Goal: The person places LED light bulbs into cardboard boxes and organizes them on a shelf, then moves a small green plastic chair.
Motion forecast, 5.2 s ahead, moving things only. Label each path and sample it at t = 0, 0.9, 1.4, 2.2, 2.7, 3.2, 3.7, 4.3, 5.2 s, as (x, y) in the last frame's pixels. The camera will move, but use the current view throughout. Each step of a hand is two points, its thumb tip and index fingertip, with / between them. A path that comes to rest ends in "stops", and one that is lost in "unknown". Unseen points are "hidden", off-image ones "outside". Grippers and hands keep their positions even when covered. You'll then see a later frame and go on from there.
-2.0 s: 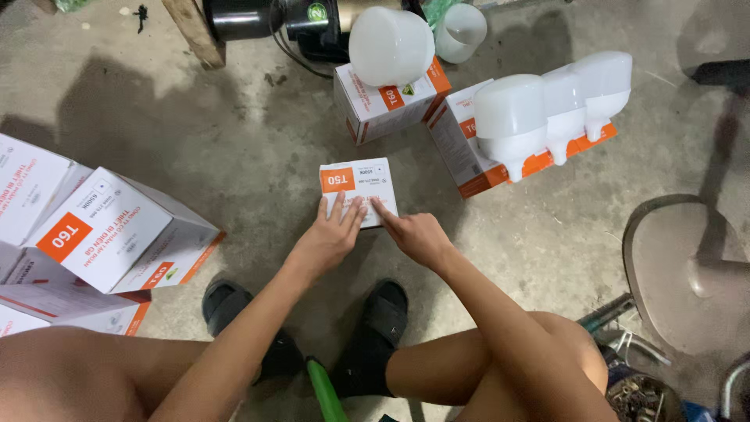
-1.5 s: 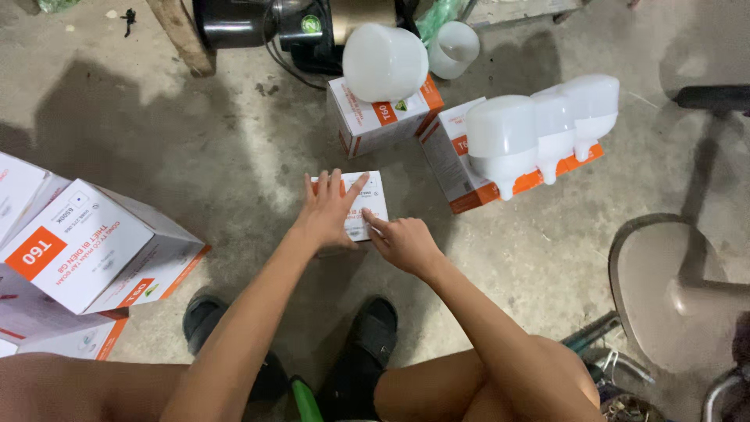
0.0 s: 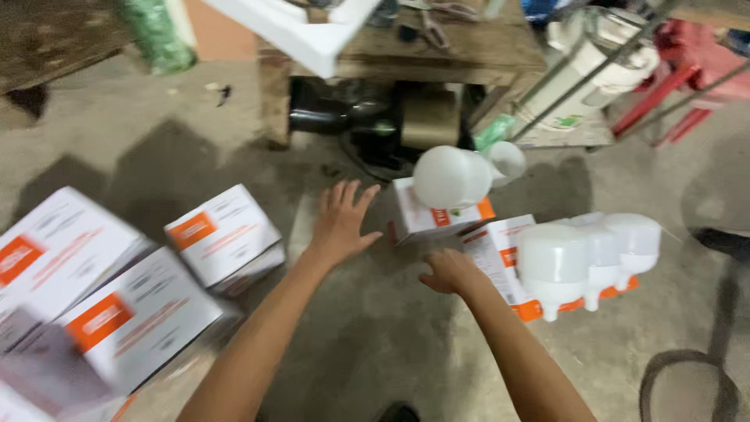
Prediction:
white and orange T60 bulb box: (438, 216) (449, 208) (433, 202) (394, 206) (410, 274) (396, 287) (391, 286) (392, 285) (412, 287)
large white LED bulb: (451, 178) (420, 161) (338, 170) (348, 267) (350, 349) (362, 368) (365, 365) (365, 363) (378, 370)
left hand: (378, 239)/(374, 183) (428, 174)/(390, 129) (345, 187)/(306, 127) (353, 301)/(351, 212) (362, 385)/(366, 295) (379, 402)/(377, 310) (377, 400)/(372, 312) (380, 405)/(375, 316) (393, 412)/(385, 321)
right hand: (421, 281)/(429, 266) (421, 249)/(419, 214) (414, 248)/(388, 180) (370, 233)/(431, 191) (373, 300)/(423, 273) (412, 311)/(407, 274) (389, 323)/(399, 271) (389, 332)/(399, 260) (473, 238)/(491, 236)

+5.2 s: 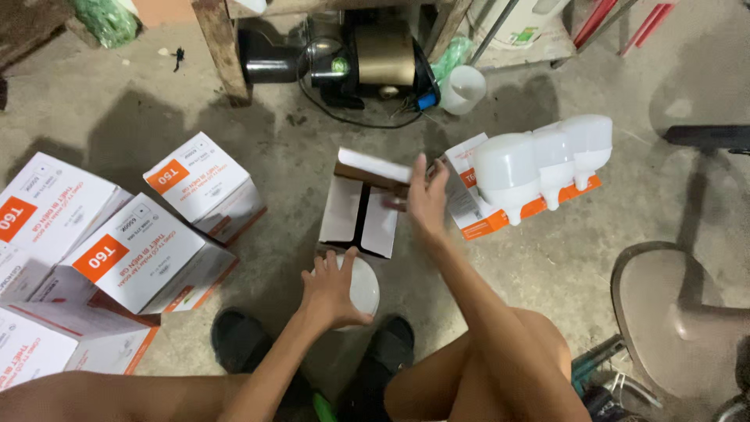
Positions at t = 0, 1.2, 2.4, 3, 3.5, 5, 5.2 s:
white and orange T60 bulb box: (366, 209) (335, 221) (337, 206) (344, 206) (347, 224) (352, 215) (352, 212)
large white LED bulb: (349, 292) (307, 202) (347, 210) (330, 218) hidden hidden hidden
left hand: (367, 325)/(351, 250) (331, 227)/(282, 143) (368, 236)/(331, 176) (316, 169)/(304, 143) (348, 220)/(330, 179) (350, 227)/(344, 212) (350, 236)/(344, 222)
right hand: (418, 154)/(440, 154) (356, 226)/(362, 194) (381, 209)/(381, 196) (343, 238)/(355, 206) (366, 264)/(351, 243) (360, 260)/(351, 249) (365, 262)/(366, 244)

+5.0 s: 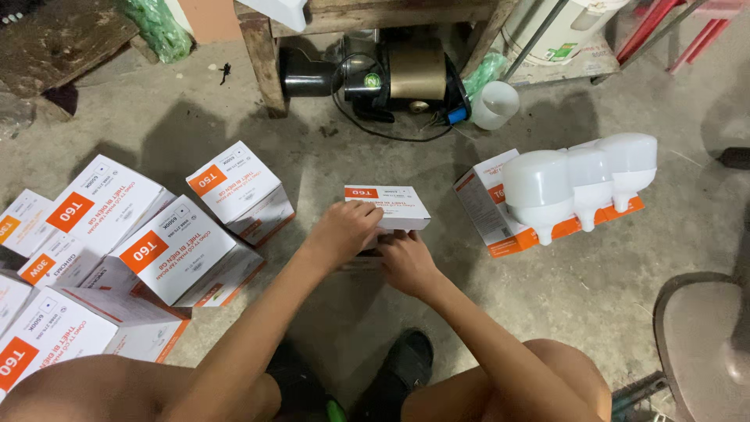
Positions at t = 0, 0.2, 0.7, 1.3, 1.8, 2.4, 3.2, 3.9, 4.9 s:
white and orange T60 bulb box: (381, 220) (381, 218) (382, 218) (382, 217) (383, 222) (381, 218) (374, 214) (316, 172) (331, 169)
left hand: (379, 232)/(374, 217) (378, 241)/(373, 227) (383, 240)/(378, 224) (381, 240)/(378, 222) (384, 238)/(379, 221) (383, 252)/(400, 220) (385, 263)/(385, 200) (340, 200)/(329, 129) (462, 213)/(480, 181)
right hand: (386, 266)/(378, 254) (391, 268)/(393, 250) (394, 259)/(389, 241) (391, 258)/(387, 237) (386, 266)/(383, 250) (404, 302)/(392, 255) (407, 252)/(413, 229) (350, 222)/(362, 186) (534, 202)/(549, 187)

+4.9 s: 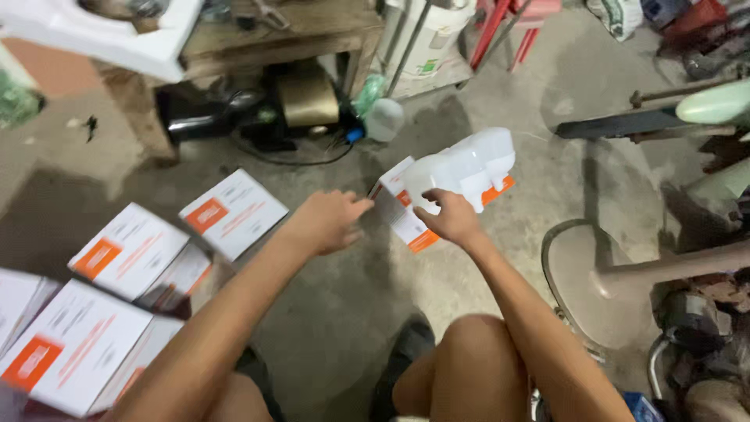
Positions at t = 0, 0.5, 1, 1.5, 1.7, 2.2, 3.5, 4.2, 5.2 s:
white and orange T60 bulb box: (402, 207) (402, 207) (402, 207) (407, 203) (402, 206) (382, 191) (342, 243) stops
large white LED bulb: (429, 183) (405, 206) (393, 216) (337, 207) (330, 219) (317, 229) (302, 285) (338, 299) (317, 312)
left hand: (355, 238)/(364, 207) (401, 194)/(394, 172) (400, 184)/(383, 179) (340, 174)/(337, 159) (334, 185)/(330, 164) (323, 202)/(325, 167) (305, 330)/(309, 239) (348, 306)/(348, 250) (341, 332)/(312, 258)
right hand: (414, 213)/(424, 197) (404, 214)/(434, 172) (390, 223)/(407, 179) (382, 202)/(400, 172) (373, 209)/(394, 166) (374, 197)/(393, 142) (392, 260)/(397, 210) (347, 325)/(342, 263) (355, 309)/(368, 287)

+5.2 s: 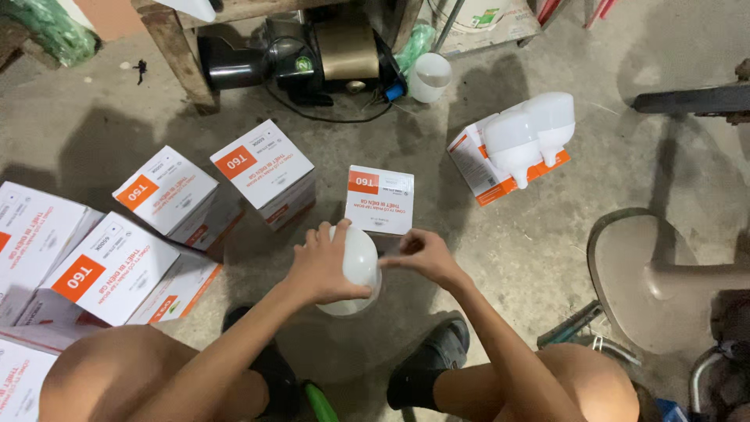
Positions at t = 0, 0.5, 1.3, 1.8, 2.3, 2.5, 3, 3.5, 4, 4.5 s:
white and orange T60 bulb box: (380, 202) (373, 206) (377, 206) (381, 206) (387, 205) (390, 206) (396, 206) (404, 191) (387, 204) (363, 201)
large white LED bulb: (346, 271) (349, 285) (349, 279) (346, 275) (348, 271) (354, 273) (356, 280) (362, 274) (328, 189) (340, 175)
left hand: (367, 295)/(345, 217) (369, 304)/(359, 238) (365, 308)/(364, 236) (363, 308)/(371, 234) (367, 307)/(375, 233) (370, 306)/(373, 234) (373, 309)/(374, 235) (374, 298)/(379, 230) (328, 214)/(315, 135) (370, 201)/(329, 125)
right hand: (383, 273)/(399, 253) (404, 227)/(407, 230) (402, 230)/(404, 238) (410, 222)/(408, 233) (412, 221)/(409, 231) (443, 193)/(415, 201) (386, 234)/(407, 202) (401, 228)/(421, 200) (401, 223)/(404, 225) (379, 222)/(384, 228)

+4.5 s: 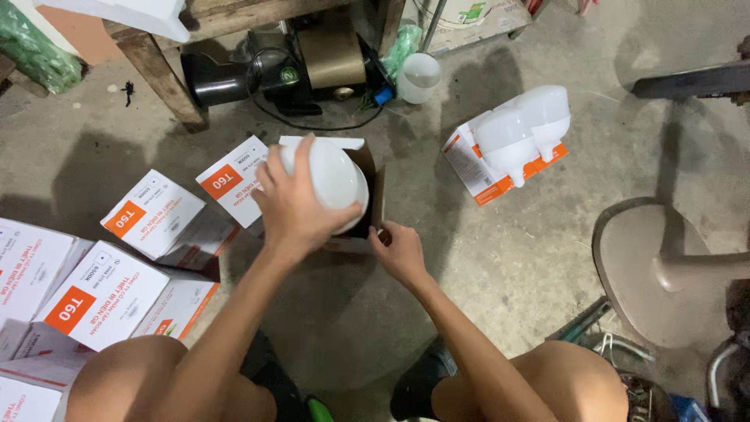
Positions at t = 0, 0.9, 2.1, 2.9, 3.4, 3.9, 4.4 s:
white and orange T60 bulb box: (352, 211) (342, 201) (346, 211) (368, 212) (364, 211) (364, 208) (356, 218)
large white LED bulb: (325, 188) (344, 194) (366, 228) hidden hidden hidden hidden
left hand: (357, 211)/(310, 137) (366, 223)/(344, 166) (353, 214)/(355, 191) (350, 223)/(359, 184) (359, 244)/(368, 214) (355, 243)/(370, 212) (370, 241)/(383, 215)
right hand: (372, 230)/(378, 236) (389, 203)/(388, 221) (389, 220)/(388, 206) (379, 249)/(377, 228) (384, 254)/(382, 240) (404, 230)/(409, 220) (394, 231)/(397, 221)

